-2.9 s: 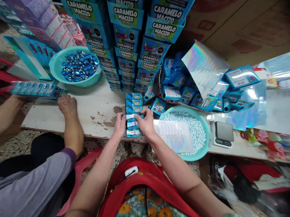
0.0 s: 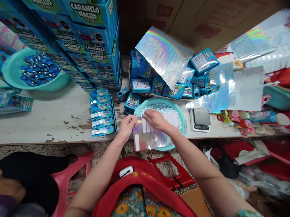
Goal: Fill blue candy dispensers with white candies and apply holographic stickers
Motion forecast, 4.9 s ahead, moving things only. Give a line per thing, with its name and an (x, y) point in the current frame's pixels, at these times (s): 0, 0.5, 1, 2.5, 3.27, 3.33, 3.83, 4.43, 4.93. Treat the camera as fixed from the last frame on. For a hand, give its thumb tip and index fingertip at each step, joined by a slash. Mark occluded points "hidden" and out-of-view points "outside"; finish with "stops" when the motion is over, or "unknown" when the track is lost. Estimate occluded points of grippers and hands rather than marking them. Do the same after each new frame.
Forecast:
holographic sticker sheet: (155, 133) (154, 129) (142, 130) (142, 130) (142, 130) (142, 130) (142, 130) (142, 130) (150, 127)
holographic sticker strip: hidden hidden (138, 123) (98, 115) (95, 107) (92, 110) (95, 110) (99, 107) (100, 107)
left hand: (137, 118)/(138, 119) (132, 117)/(133, 119) (137, 126)/(138, 128) (62, 128)/(68, 118) (65, 109)/(71, 105) (61, 108)/(71, 103) (82, 109)/(84, 108) (88, 116)/(92, 109) (128, 126)/(128, 123)
right hand: (143, 115)/(145, 119) (137, 125)/(135, 122) (139, 122)/(141, 124) (95, 112)/(102, 113) (92, 106)/(97, 109) (89, 107)/(95, 109) (93, 107)/(97, 108) (103, 103)/(107, 103) (129, 118)/(127, 114)

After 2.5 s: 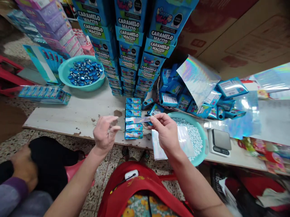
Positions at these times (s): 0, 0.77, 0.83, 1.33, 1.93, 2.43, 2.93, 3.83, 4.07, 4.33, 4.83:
holographic sticker strip: (142, 120) (135, 111) (134, 113) (129, 113) (131, 111) stops
holographic sticker strip: hidden hidden hidden hidden hidden hidden hidden (166, 129) (139, 116) (130, 104) (135, 105)
left hand: (121, 125)/(119, 118) (118, 110)/(118, 107) (119, 109)/(119, 105) (126, 111)/(126, 111) (122, 118)/(125, 112) (155, 134)/(153, 131) (153, 131)/(154, 132) (164, 133)/(164, 134) (137, 117)/(137, 116) (126, 104)/(125, 102) unknown
right hand: (151, 117)/(152, 120) (141, 112)/(143, 114) (142, 112)/(144, 114) (135, 111)/(136, 113) (138, 109)/(141, 109) (156, 127)/(154, 122) (156, 135)/(153, 128) (172, 129)/(172, 130) (145, 113)/(146, 114) (134, 102)/(135, 104) (147, 104)/(148, 103)

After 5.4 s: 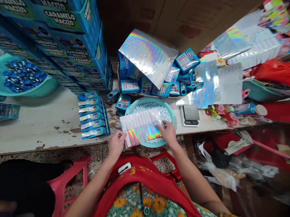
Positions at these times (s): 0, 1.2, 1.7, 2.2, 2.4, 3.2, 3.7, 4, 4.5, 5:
holographic sticker sheet: (142, 127) (149, 118) (142, 144) (141, 141) (138, 141) (136, 137) (135, 138) (135, 138) (137, 138) (141, 137)
holographic sticker strip: hidden hidden hidden hidden hidden hidden hidden hidden (165, 124) (101, 114)
left hand: (125, 133)/(123, 136) (126, 133)/(120, 115) (121, 119)/(125, 122) (121, 110)/(122, 112) (137, 111)/(137, 104) (154, 114)/(154, 118) (158, 115)/(155, 119) (157, 115)/(155, 118) (158, 112)/(159, 112) (97, 114)/(101, 113)
right hand: (157, 124)/(161, 122) (187, 122)/(187, 111) (163, 118)/(167, 107) (162, 111)/(160, 112) (153, 115)/(150, 114) (159, 116)/(157, 116) (165, 113)/(160, 111) (161, 123)/(158, 116) (168, 124)/(169, 126) (108, 108)/(111, 110)

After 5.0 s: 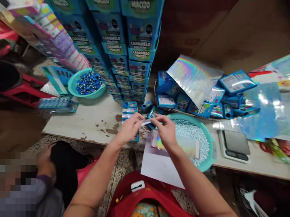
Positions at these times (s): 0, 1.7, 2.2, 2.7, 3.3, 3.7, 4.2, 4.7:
holographic sticker sheet: (174, 154) (174, 154) (170, 159) (173, 155) (168, 157) (172, 158) stops
tray of blue candy dispensers: (130, 118) hidden (85, 139) (85, 139) (85, 139) hidden hidden hidden
holographic sticker strip: hidden hidden hidden hidden hidden hidden (203, 145) (126, 113)

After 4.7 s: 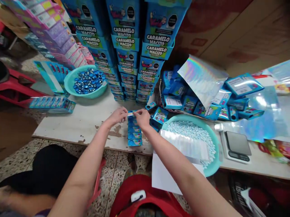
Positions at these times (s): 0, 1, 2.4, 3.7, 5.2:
holographic sticker sheet: (181, 158) (182, 164) (175, 158) (179, 155) (185, 157)
holographic sticker strip: hidden hidden (203, 150) (131, 117) (134, 117)
left hand: (129, 115)/(128, 115) (196, 138)/(189, 130) (193, 134)/(190, 137) (126, 117)/(126, 115) (195, 132)/(195, 133)
right hand: (135, 112)/(136, 114) (223, 135)/(220, 125) (209, 153)/(208, 154) (136, 117)/(136, 119) (217, 150)/(214, 149)

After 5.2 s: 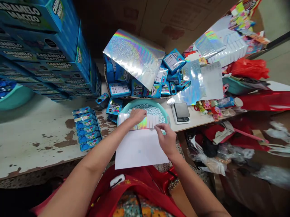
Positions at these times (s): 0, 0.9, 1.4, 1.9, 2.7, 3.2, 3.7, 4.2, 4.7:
holographic sticker sheet: (141, 140) (143, 139) (143, 139) (138, 142) (141, 139) (118, 148) stops
holographic sticker strip: (154, 125) (79, 128) (82, 126) (84, 125) stops
holographic sticker strip: hidden hidden hidden hidden (147, 123) (105, 128) (68, 136) (73, 137) (75, 136)
left hand: (145, 115)/(146, 116) (71, 128)/(74, 126) (91, 110)/(91, 105) (143, 118)/(141, 120) (144, 116)/(144, 118) (102, 132)/(108, 136) (60, 138)/(64, 138) (74, 142)/(79, 138) (73, 142)/(76, 143)
right hand: (155, 127)/(155, 127) (84, 124)/(85, 124) (102, 140)/(93, 136) (145, 124)/(144, 116) (151, 126)/(150, 126) (107, 127)/(110, 126) (73, 128)/(80, 128) (76, 130)/(84, 129) (78, 130)/(84, 131)

